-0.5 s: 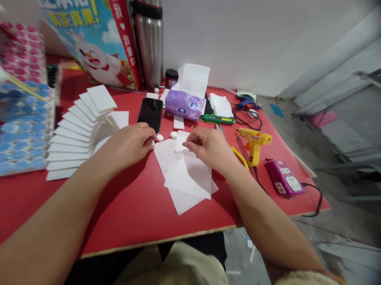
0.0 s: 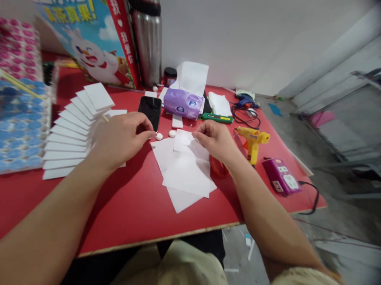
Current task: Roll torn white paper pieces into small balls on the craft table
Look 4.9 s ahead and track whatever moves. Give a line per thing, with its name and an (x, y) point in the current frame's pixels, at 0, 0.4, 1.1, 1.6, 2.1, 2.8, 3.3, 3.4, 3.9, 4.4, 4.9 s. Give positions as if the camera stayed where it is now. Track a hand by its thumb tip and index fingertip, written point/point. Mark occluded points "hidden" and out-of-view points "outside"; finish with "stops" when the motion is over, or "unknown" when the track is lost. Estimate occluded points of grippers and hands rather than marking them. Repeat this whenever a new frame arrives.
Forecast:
small white paper ball: (150, 141) (149, 140) (149, 140) (149, 140) (149, 140) hidden hidden hidden hidden hidden (159, 139)
left hand: (158, 133)/(152, 134) (154, 119)/(152, 125) (163, 124)/(186, 134) (163, 125)/(164, 128) (155, 111)/(151, 132) (175, 136)/(179, 134) (173, 141)/(187, 131) (173, 140)/(187, 132) (169, 138)/(185, 134) (168, 132)/(176, 127) (163, 140)/(164, 135)
right hand: (193, 134)/(197, 137) (189, 144)/(184, 143) (187, 134)/(186, 138) (225, 112)/(227, 116) (230, 121)/(223, 120) (175, 142)/(176, 126) (181, 137)/(177, 150) (183, 137)/(176, 148) (184, 130)/(185, 146) (191, 129)/(190, 136) (180, 153)/(182, 143)

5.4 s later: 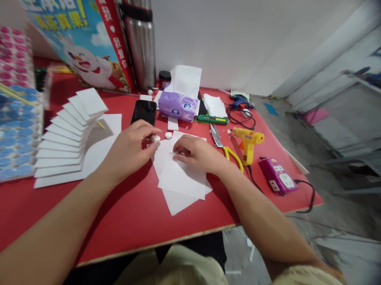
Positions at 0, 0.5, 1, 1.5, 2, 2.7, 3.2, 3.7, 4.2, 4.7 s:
small white paper ball: (155, 139) (148, 142) (141, 144) hidden hidden (148, 153) (148, 153) hidden hidden hidden
folded white tissue sheet: (184, 169) (194, 134) (201, 138) (192, 139) (168, 144) (179, 126) (178, 132) (182, 168) (191, 159) (185, 171)
right hand: (176, 156)/(174, 154) (208, 119)/(211, 121) (207, 116)/(209, 118) (200, 118)/(202, 121) (189, 126)/(175, 127) (201, 126)/(202, 121) (207, 127)/(204, 127) (196, 123)/(175, 129) (195, 147)/(176, 125) (178, 135)/(168, 146)

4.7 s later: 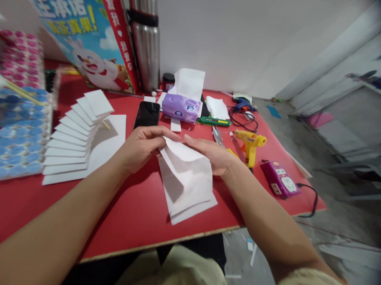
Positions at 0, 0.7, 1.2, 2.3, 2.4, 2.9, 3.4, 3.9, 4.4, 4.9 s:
folded white tissue sheet: (188, 173) (186, 171) (183, 158) (185, 150) (190, 152) (200, 178) (199, 168) (212, 178) (204, 171) (203, 174)
left hand: (172, 142)/(178, 139) (166, 137)/(174, 134) (161, 132)/(166, 131) (174, 137)/(177, 138) (173, 139)/(177, 138) (177, 148)/(183, 148) (178, 140)/(181, 139) (179, 148)/(184, 149) (185, 146)/(182, 155) (180, 143)/(179, 156)
right hand: (181, 137)/(172, 147) (184, 167)/(169, 134) (194, 145)/(182, 141) (186, 150)/(176, 148) (185, 139)/(180, 151) (185, 152)/(174, 150) (176, 152)/(180, 162) (183, 145)/(189, 154) (187, 150)/(189, 161) (186, 149)/(190, 159)

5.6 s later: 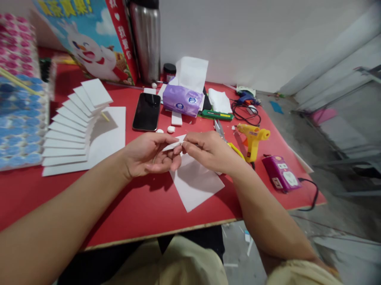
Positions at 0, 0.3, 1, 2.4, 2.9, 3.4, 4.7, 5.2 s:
folded white tissue sheet: (177, 144) (186, 148) (198, 161) (195, 161) (188, 156) (201, 161) (204, 164) (193, 162)
left hand: (180, 139)/(175, 152) (182, 140)/(178, 148) (179, 142)/(175, 147) (181, 132)/(185, 135) (182, 136)/(182, 142) (181, 133)/(181, 137) (181, 132)/(182, 134) (179, 136)/(181, 142)
right hand: (185, 144)/(187, 155) (185, 141)/(189, 146) (180, 140)/(186, 144) (189, 127)/(182, 135) (183, 138)/(188, 141) (186, 134)/(183, 136) (185, 128)/(181, 134) (180, 136)/(188, 141)

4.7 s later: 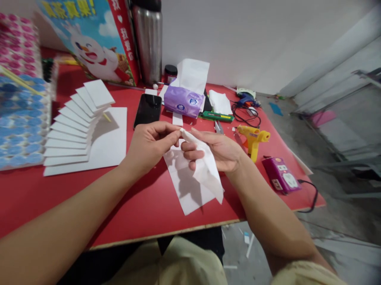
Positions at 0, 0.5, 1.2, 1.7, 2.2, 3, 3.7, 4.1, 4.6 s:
folded white tissue sheet: (205, 165) (194, 163) (198, 157) (201, 152) (218, 160) (199, 167) (207, 163) stops
left hand: (182, 134)/(183, 135) (180, 137)/(182, 143) (186, 134)/(187, 134) (183, 131)/(185, 132) (184, 131)/(184, 130) (184, 138)/(191, 133) (190, 138)/(193, 137) (187, 137)/(188, 138) (189, 138)/(190, 138)
right hand: (187, 129)/(183, 136) (181, 137)/(189, 142) (183, 135)/(188, 138) (196, 122)/(186, 139) (192, 131)/(186, 139) (186, 133)/(188, 140) (188, 137)/(190, 143) stops

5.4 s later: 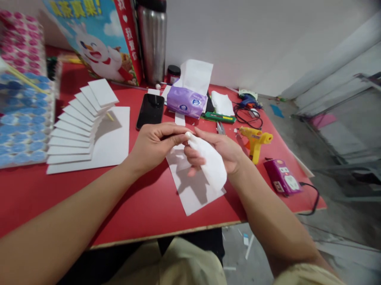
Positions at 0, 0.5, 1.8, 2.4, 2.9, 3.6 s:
folded white tissue sheet: (210, 160) (204, 156) (189, 140) (212, 155) (196, 143) (199, 152)
right hand: (192, 130)/(186, 142) (186, 137)/(186, 140) (186, 136)/(188, 141) (193, 127)/(187, 143) (185, 136)/(192, 142) (186, 131)/(191, 139)

